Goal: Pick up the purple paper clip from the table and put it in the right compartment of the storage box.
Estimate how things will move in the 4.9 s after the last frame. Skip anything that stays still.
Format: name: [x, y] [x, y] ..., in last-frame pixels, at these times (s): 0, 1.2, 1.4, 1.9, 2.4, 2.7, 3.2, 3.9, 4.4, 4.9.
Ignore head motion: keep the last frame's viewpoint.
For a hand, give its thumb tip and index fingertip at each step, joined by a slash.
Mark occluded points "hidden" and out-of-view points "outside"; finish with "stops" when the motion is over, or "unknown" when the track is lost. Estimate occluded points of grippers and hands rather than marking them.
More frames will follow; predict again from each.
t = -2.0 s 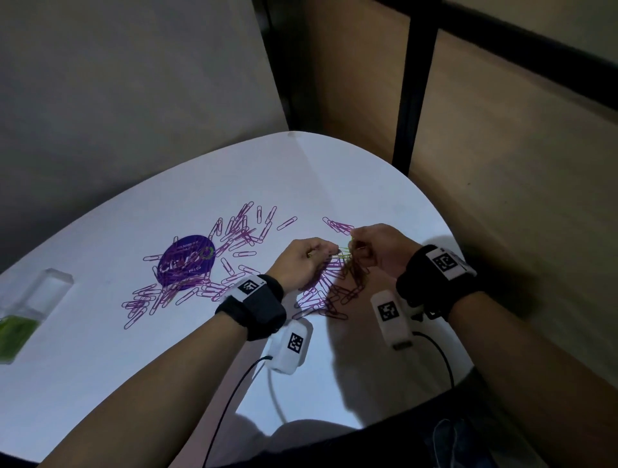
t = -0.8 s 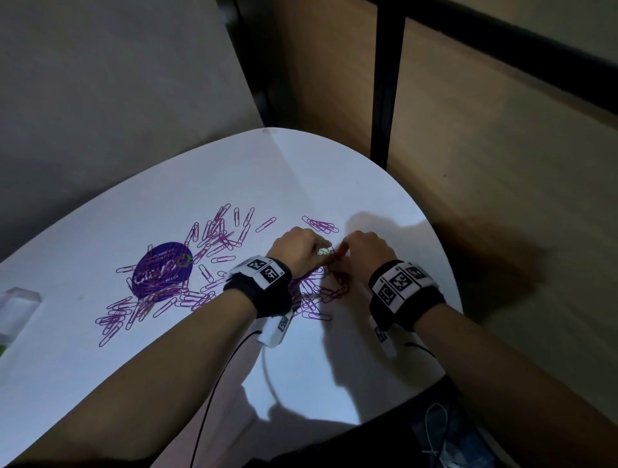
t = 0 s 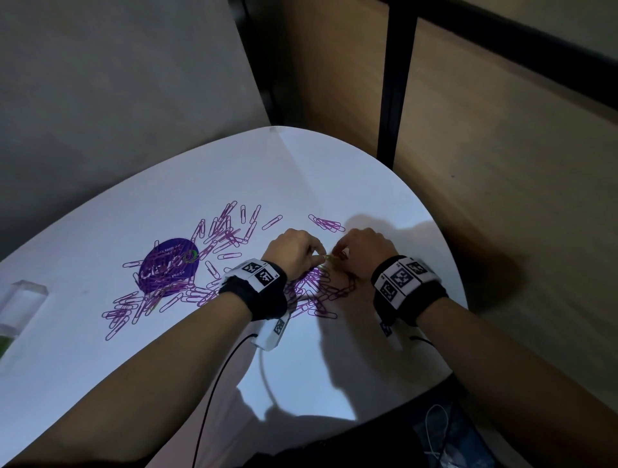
bunch of green paper clips: hidden [301, 254] [300, 246] [297, 264] [298, 261] [303, 252] [299, 264] [288, 260] stops
small bunch of green paper clips: [328, 256] [334, 236] [351, 227] hidden hidden hidden hidden hidden hidden [336, 258]
left hand: [324, 258]/[325, 254] [316, 239]/[318, 244] [311, 231]/[310, 238] [312, 234]/[313, 247] [319, 242]/[301, 256] [328, 266]/[322, 263] [308, 277]/[307, 277] [311, 268]/[307, 276] [312, 269]/[310, 280] [311, 265]/[305, 276]
right hand: [333, 258]/[330, 254] [338, 230]/[341, 233] [346, 217]/[346, 223] [353, 237]/[338, 235] [348, 272]/[357, 273] [344, 273]/[351, 270] [345, 274]/[351, 271] [348, 270]/[358, 280] [342, 271]/[343, 266] [339, 261]/[341, 267]

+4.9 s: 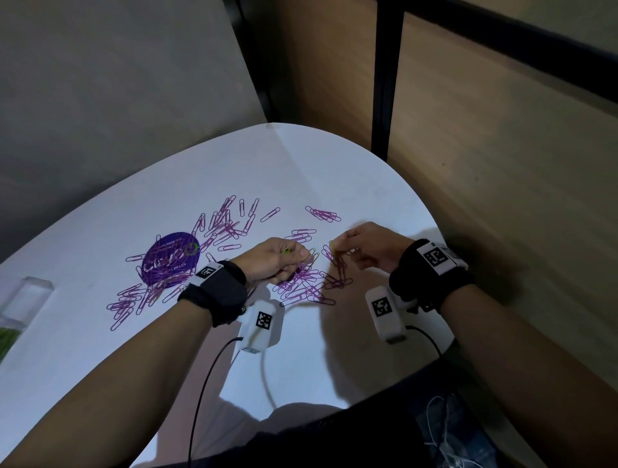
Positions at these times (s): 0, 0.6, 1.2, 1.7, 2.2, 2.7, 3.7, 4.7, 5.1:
bunch of green paper clips: [287, 250] [283, 251] [279, 254] [264, 239] hidden hidden hidden hidden hidden
small bunch of green paper clips: [332, 245] [314, 254] [331, 234] [374, 229] hidden hidden hidden hidden hidden
left hand: [308, 252]/[303, 263] [305, 252]/[302, 263] [303, 258]/[297, 268] [279, 234]/[289, 244] [272, 265]/[256, 286] [158, 264]/[170, 251] outside outside outside
right hand: [335, 248]/[337, 252] [318, 251]/[315, 252] [333, 228]/[338, 233] [370, 226]/[374, 227] [299, 231]/[294, 242] [222, 270]/[230, 280] outside/[14, 398] outside outside

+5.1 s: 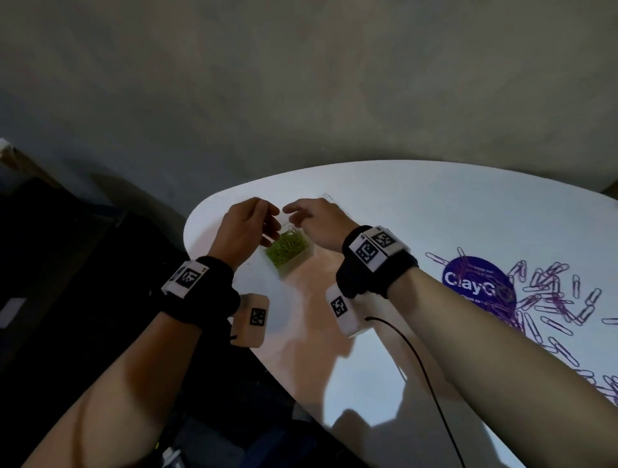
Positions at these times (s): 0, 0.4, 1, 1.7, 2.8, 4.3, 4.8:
pile of purple paper clips: outside outside outside outside [590, 378] [586, 373] [567, 353]
left hand: [261, 202]/[278, 216] [443, 284]/[444, 270] [529, 330]/[527, 317] [608, 302]/[574, 274] [600, 315]/[581, 291] [539, 364]/[548, 348] [558, 374]/[555, 363]
right hand: [306, 221]/[284, 212] [457, 289]/[442, 266] outside outside outside outside outside/[596, 380]

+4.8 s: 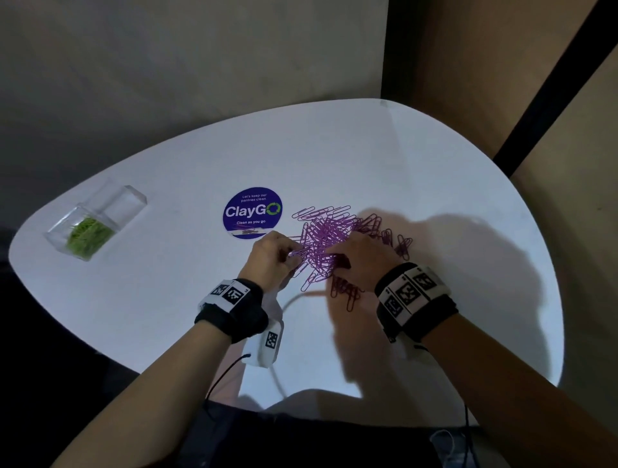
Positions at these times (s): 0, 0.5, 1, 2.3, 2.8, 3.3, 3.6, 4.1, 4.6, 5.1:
pile of purple paper clips: [330, 241] [330, 241] [330, 241] [330, 241] [330, 241] [330, 241] [330, 241] [330, 241] [330, 241] [343, 253]
left hand: [298, 256]/[299, 248] [296, 248]/[302, 251] [283, 238]/[287, 238] [306, 247]/[309, 238] [205, 236]/[206, 235] unknown
right hand: [332, 270]/[323, 249] [315, 258]/[317, 258] [323, 256]/[315, 246] [323, 237]/[324, 242] [308, 264]/[306, 263] unknown

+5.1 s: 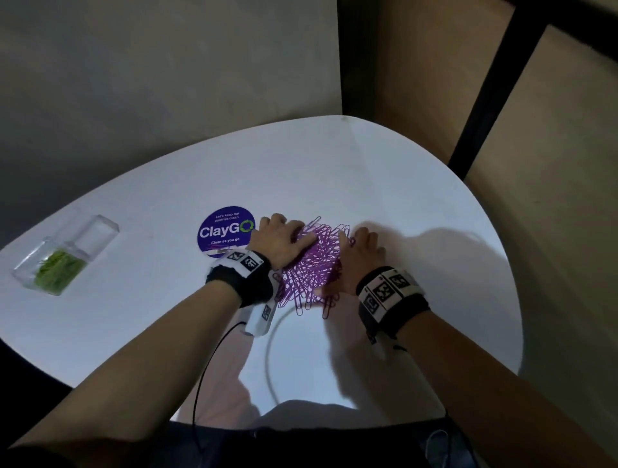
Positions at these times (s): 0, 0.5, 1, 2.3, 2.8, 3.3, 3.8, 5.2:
pile of purple paper clips: [317, 262] [310, 269] [305, 268] hidden hidden [186, 270] [186, 270] [310, 271]
handful of purple paper clips: hidden [293, 253] [276, 241] [99, 233] [88, 238] stops
handful of purple paper clips: hidden [325, 251] [320, 242] [100, 213] [81, 240] [90, 239] stops
left hand: [315, 236]/[300, 225] [295, 256]/[295, 244] [274, 244]/[273, 247] [78, 225]/[84, 214] [12, 257]/[33, 249] [30, 255]/[43, 250] [128, 264]/[134, 266] [268, 256]/[276, 242]
right hand: [318, 293]/[342, 235] [316, 262]/[318, 255] [323, 247]/[316, 245] [80, 203]/[96, 214] [58, 237]/[63, 237] [59, 213]/[51, 219] [144, 262]/[153, 260] [292, 247]/[297, 241]

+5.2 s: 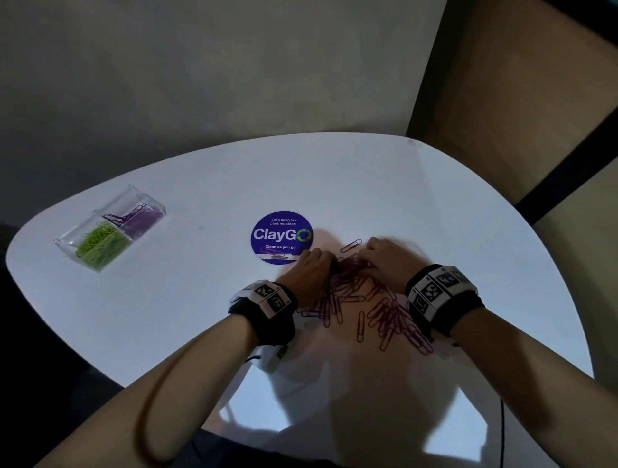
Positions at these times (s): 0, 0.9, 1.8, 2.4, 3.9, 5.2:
pile of purple paper clips: [365, 294] [330, 286] [330, 286] hidden [348, 286] [354, 293]
bunch of purple paper clips: [334, 268] [222, 235] [129, 202] hidden hidden hidden
bunch of purple paper clips: [359, 263] [283, 246] [124, 180] [113, 212] hidden hidden
left hand: [328, 272]/[336, 258] [231, 238]/[233, 232] [122, 201]/[132, 185] [58, 212]/[80, 206] [299, 270]/[307, 250] [353, 296]/[357, 266]
right hand: [356, 268]/[358, 261] [279, 233]/[286, 240] [122, 182]/[139, 185] [124, 216]/[132, 204] [354, 306]/[388, 246] [356, 326]/[357, 267]

